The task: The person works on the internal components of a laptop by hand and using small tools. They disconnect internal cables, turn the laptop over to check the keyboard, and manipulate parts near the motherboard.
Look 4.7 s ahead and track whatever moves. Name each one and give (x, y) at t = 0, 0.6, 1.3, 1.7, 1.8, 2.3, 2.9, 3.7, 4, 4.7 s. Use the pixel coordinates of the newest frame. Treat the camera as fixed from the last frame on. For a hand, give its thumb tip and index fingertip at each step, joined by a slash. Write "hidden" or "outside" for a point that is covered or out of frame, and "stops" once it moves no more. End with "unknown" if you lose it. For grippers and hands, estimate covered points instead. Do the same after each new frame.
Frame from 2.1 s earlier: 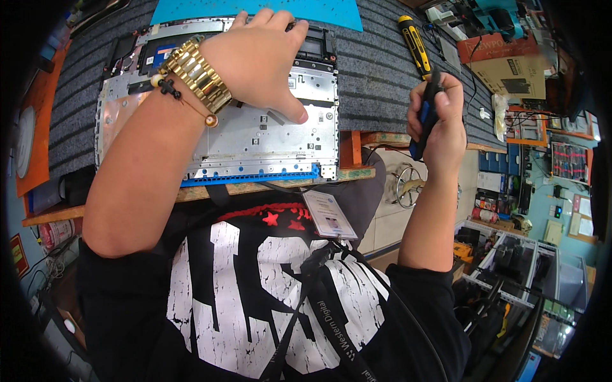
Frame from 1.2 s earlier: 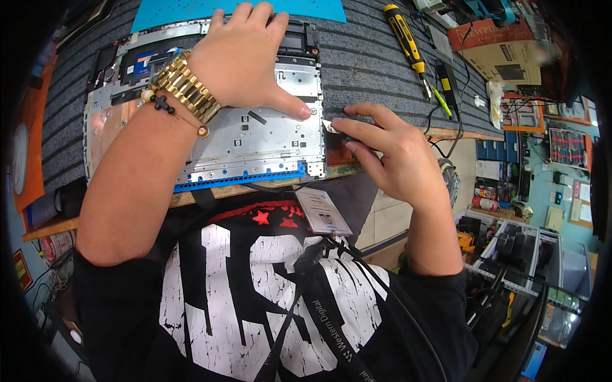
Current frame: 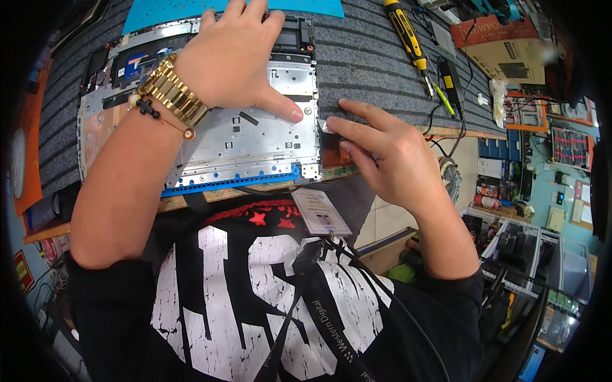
laptop top case with silver metal backplate: (201, 113) (200, 113) (199, 113) (201, 112) (200, 112) (198, 114) (195, 117) (199, 119) (197, 117) (187, 116)
black and blue utility knife: (368, 150) (365, 151) (375, 138) (369, 152) (369, 152) (374, 149) (369, 146) (371, 131) (370, 114) (370, 128)
left hand: (279, 109)/(276, 11) (277, 117)/(280, 13) (283, 113)/(278, 14) (283, 110)/(278, 13) (283, 110)/(278, 13) (282, 109)/(276, 12) (273, 115)/(273, 11) (278, 96)/(270, 14) (261, 54)/(232, 19) (84, 95)/(74, 111)
right hand: (348, 146)/(335, 124) (342, 145)/(331, 124) (362, 141)/(341, 121) (352, 149)/(337, 129) (353, 150)/(333, 125) (361, 152)/(337, 116) (356, 148)/(339, 133) (360, 143)/(334, 131) (360, 135)/(338, 126) (351, 144)/(329, 130)

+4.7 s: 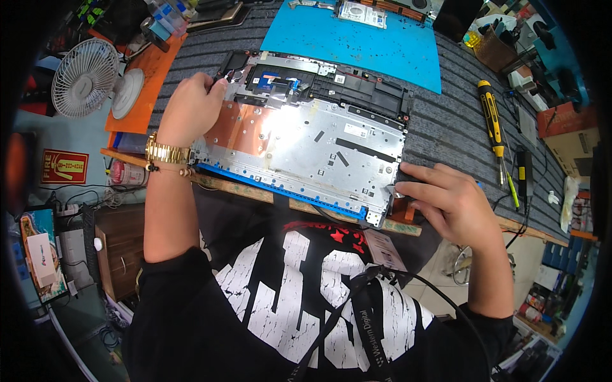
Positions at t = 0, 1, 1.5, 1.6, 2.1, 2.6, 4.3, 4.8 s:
laptop top case with silver metal backplate: (299, 134) (299, 135) (297, 136) (296, 136) (299, 137) (301, 137) (306, 126) (305, 121)
black and blue utility knife: (435, 196) (428, 183) (425, 181) (426, 182) (426, 186) (425, 186) (443, 159) (439, 171)
left hand: (221, 80)/(206, 86) (222, 98)/(201, 79) (223, 97)/(203, 78) (223, 97)/(203, 78) (224, 100)/(204, 80) (231, 105)/(205, 79) (243, 103)/(213, 75) (242, 99)/(213, 73)
right hand: (418, 205)/(404, 188) (418, 202)/(400, 188) (416, 202)/(398, 187) (415, 200)/(398, 186) (415, 204)/(398, 188) (412, 202)/(396, 187) (412, 199)/(402, 182) (413, 198)/(394, 177)

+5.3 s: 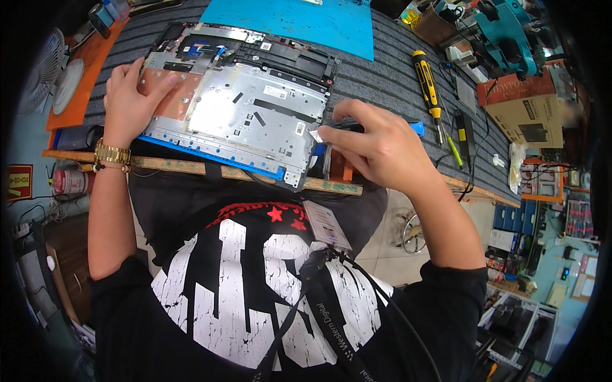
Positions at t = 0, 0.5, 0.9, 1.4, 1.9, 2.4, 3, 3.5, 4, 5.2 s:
black and blue utility knife: (363, 130) (365, 138) (363, 136) (359, 133) (371, 142) (363, 168) (360, 175) stops
left hand: (171, 82)/(141, 60) (172, 83)/(141, 60) (170, 84)/(140, 61) (168, 87)/(139, 62) (170, 86)/(141, 61) (171, 84)/(140, 60) (303, 95)/(303, 51) (329, 77)/(325, 51) (327, 69)/(325, 54) (329, 66)/(324, 54)
right hand: (343, 149)/(324, 135) (344, 156)/(328, 146) (345, 154)/(326, 147) (347, 152)/(328, 148) (346, 145)/(332, 140) (340, 176)/(329, 163) (337, 170)/(330, 159) (339, 170)/(333, 157) stops

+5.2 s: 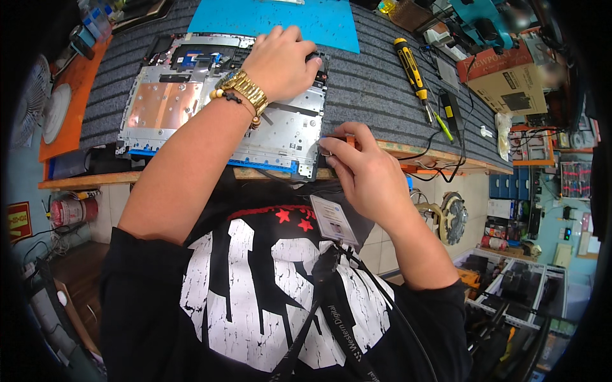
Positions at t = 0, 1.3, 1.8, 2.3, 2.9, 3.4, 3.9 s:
black and blue utility knife: (363, 166) (328, 139) (335, 123) (359, 159) (348, 178) (344, 180) (343, 180)
right hand: (334, 162)/(327, 147) (312, 144)/(307, 126) (312, 127)/(319, 116) (344, 161)/(343, 144) (338, 180)/(331, 160) stops

